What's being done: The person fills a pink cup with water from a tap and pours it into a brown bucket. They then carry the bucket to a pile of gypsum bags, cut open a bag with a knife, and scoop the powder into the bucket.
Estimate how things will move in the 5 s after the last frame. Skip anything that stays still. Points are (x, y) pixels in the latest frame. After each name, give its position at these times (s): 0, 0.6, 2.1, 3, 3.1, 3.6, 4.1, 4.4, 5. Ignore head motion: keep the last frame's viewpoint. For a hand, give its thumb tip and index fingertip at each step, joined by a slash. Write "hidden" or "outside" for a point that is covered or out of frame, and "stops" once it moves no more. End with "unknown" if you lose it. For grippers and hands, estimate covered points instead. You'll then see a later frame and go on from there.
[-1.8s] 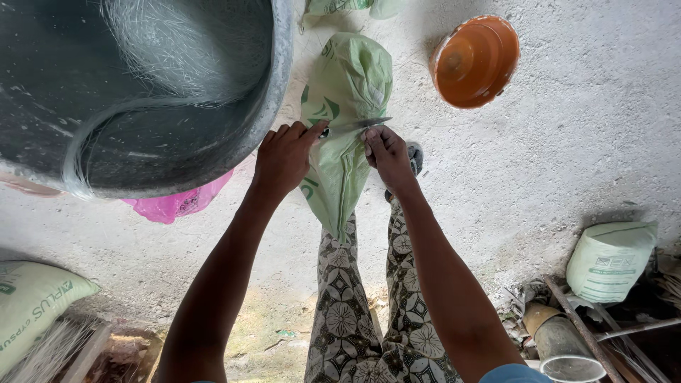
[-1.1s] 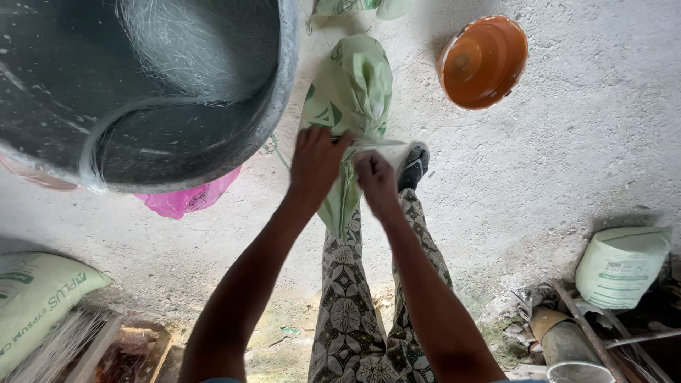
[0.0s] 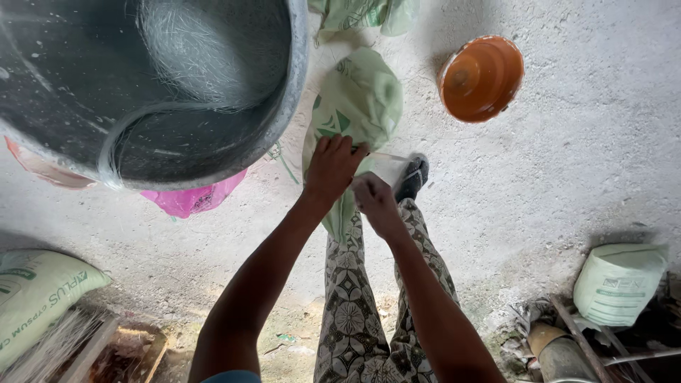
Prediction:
knife with black handle: (370, 153) (383, 130) (379, 121) (374, 142) (374, 141) (381, 147) (383, 155) (379, 154) (370, 110)
green APLUS gypsum bag: (356, 122) (358, 123) (348, 116) (361, 137) (363, 137) (364, 129) (362, 126) (360, 140) (356, 113)
white stitching string: hidden hidden hidden hidden hidden (393, 134) (394, 143) (390, 171) (403, 137)
left hand: (344, 157)/(356, 143) (379, 150)/(359, 145) (365, 134)/(360, 126) (362, 137)/(364, 122) (363, 137)/(368, 123) (370, 139)/(368, 134) (369, 146)/(374, 141) (371, 145)/(376, 139) (358, 106)/(360, 93)
right hand: (366, 181)/(364, 187) (397, 156)/(393, 160) (370, 145)/(368, 146) (391, 137)/(397, 135) (394, 137)/(396, 135) (397, 142)/(393, 140) (396, 150)/(392, 149) (398, 175)/(394, 171) (491, 208)/(483, 206)

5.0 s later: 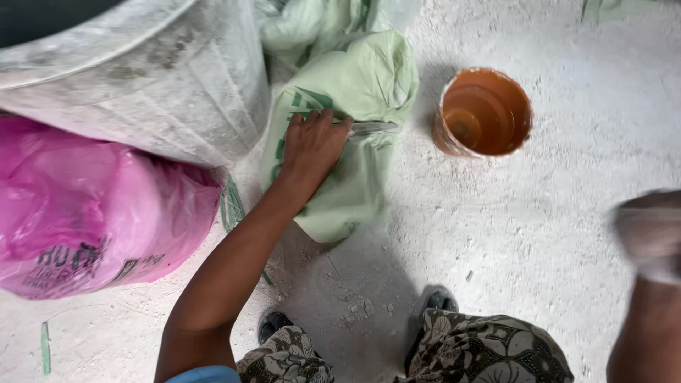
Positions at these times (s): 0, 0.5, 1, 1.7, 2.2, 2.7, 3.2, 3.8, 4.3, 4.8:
knife with black handle: (358, 129) (204, 137) (89, 193) (107, 204) stops
green APLUS gypsum bag: (340, 138) (344, 135) (344, 135) (344, 135) (326, 142) (314, 144) (335, 142) stops
white stitching string: (407, 158) (412, 140) (461, 151) (521, 165) (566, 189) (620, 217) (634, 72) (446, 103) (309, 88) hidden
left hand: (343, 135)/(344, 124) (214, 161)/(192, 132) (86, 212)/(75, 201) (278, 183)/(268, 157) (400, 221)/(395, 205) (379, 169)/(378, 168) (637, 56)/(650, 61) (429, 93)/(435, 112) (268, 13)/(299, 24) (197, 159)/(195, 155)
right hand: (592, 202)/(576, 202) (419, 180)/(416, 169) (474, 178)/(452, 172) (545, 151)/(535, 154) (675, 226)/(662, 226) (621, 196)/(607, 203) (576, 115)/(536, 126) outside/(478, 18) (321, 89)/(319, 107) (340, 70)/(324, 62)

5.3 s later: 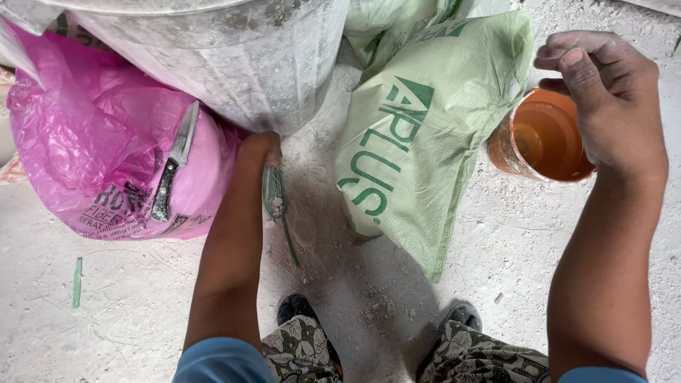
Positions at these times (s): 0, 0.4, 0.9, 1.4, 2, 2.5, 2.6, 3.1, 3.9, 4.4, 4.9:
green APLUS gypsum bag: (420, 138) (420, 138) (443, 135) (454, 120) (438, 108) (444, 109) (449, 100) (446, 107) (434, 106) (435, 104) (439, 114)
left hand: (273, 143)/(274, 138) (304, 121)/(307, 110) (482, 42)/(464, 46) (467, 14)/outside (317, 53)/outside (399, 38)/outside (399, 32)/outside outside outside outside (367, 176)/(369, 170)
right hand: (567, 55)/(555, 50) (530, 95)/(498, 121) (497, 67)/(490, 87) (519, 82)/(516, 98) (531, 91)/(545, 96) (517, 51)/(518, 45) (527, 38)/(525, 34) (513, 90)/(514, 51) (565, 54)/(546, 65) (504, 46)/(500, 50) outside

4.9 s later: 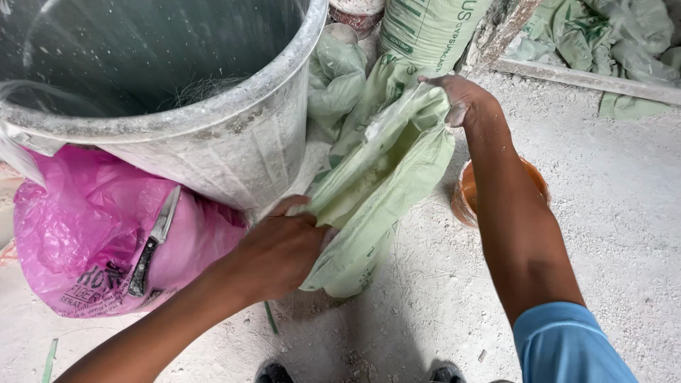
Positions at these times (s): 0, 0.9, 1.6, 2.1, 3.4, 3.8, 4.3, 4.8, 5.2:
green APLUS gypsum bag: (372, 191) (366, 188) (356, 186) (362, 208) (342, 218) (351, 221) (348, 217) (347, 212) (353, 235)
left hand: (319, 244)/(324, 238) (328, 301)/(344, 284) (313, 258)/(315, 254) (332, 267)/(303, 245) (316, 323)/(323, 307) (315, 319)/(329, 327) (287, 248)/(311, 258) (262, 273)/(262, 300) (317, 288)/(318, 285)
right hand: (419, 75)/(413, 87) (383, 67)/(384, 87) (382, 141)/(383, 133) (352, 150)/(355, 151) (359, 182)/(354, 181) (315, 133)/(322, 128) (364, 179)/(378, 190) (398, 163)/(394, 159) (367, 177)/(375, 182)

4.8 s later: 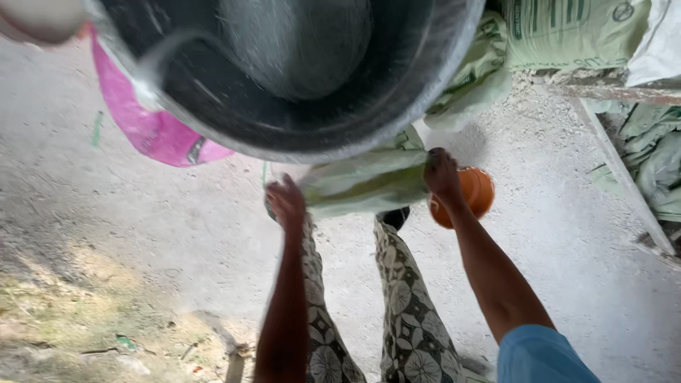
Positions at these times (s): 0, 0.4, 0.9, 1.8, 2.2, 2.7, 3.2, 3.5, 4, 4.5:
green APLUS gypsum bag: (362, 181) (356, 188) (372, 199) (370, 189) (377, 171) (373, 181) stops
orange-brown bucket: (464, 197) (464, 197) (464, 197) (464, 197) (464, 197) (464, 197) (465, 190) (460, 188) (416, 187) (407, 191)
left hand: (281, 176)/(271, 182) (312, 195)/(313, 189) (334, 236)/(332, 229) (336, 212)/(334, 222) (327, 168)/(325, 164) (404, 237)/(406, 225) (434, 186)/(425, 181) (431, 178)/(422, 179) (389, 178)/(381, 180) (384, 176)/(376, 165)
right hand: (424, 155)/(425, 146) (396, 140)/(400, 144) (410, 181)/(409, 184) (387, 123)/(401, 109) (403, 170)/(398, 168) (480, 227)/(477, 219) (492, 193)/(487, 198) (489, 193)/(481, 197) (445, 192)/(438, 199) (429, 204)/(421, 209)

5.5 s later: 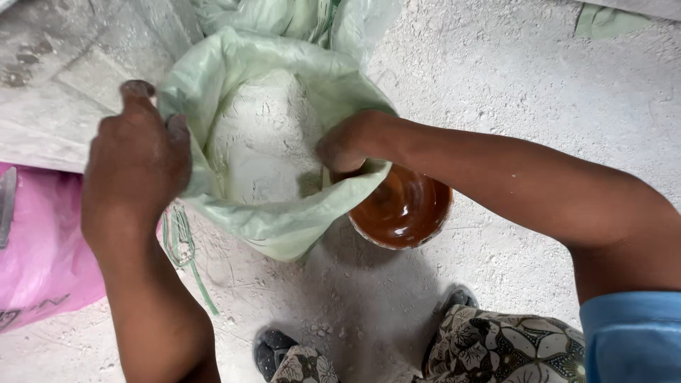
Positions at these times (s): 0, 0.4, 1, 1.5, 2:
left hand: (182, 117)/(145, 91) (190, 120)/(165, 94) (186, 120)/(164, 92) (187, 126)/(173, 94) (181, 118)/(164, 88)
right hand: (331, 182)/(345, 175) (233, 141)/(242, 131) (279, 159)/(300, 150) (268, 149)/(225, 95) (271, 202)/(286, 185)

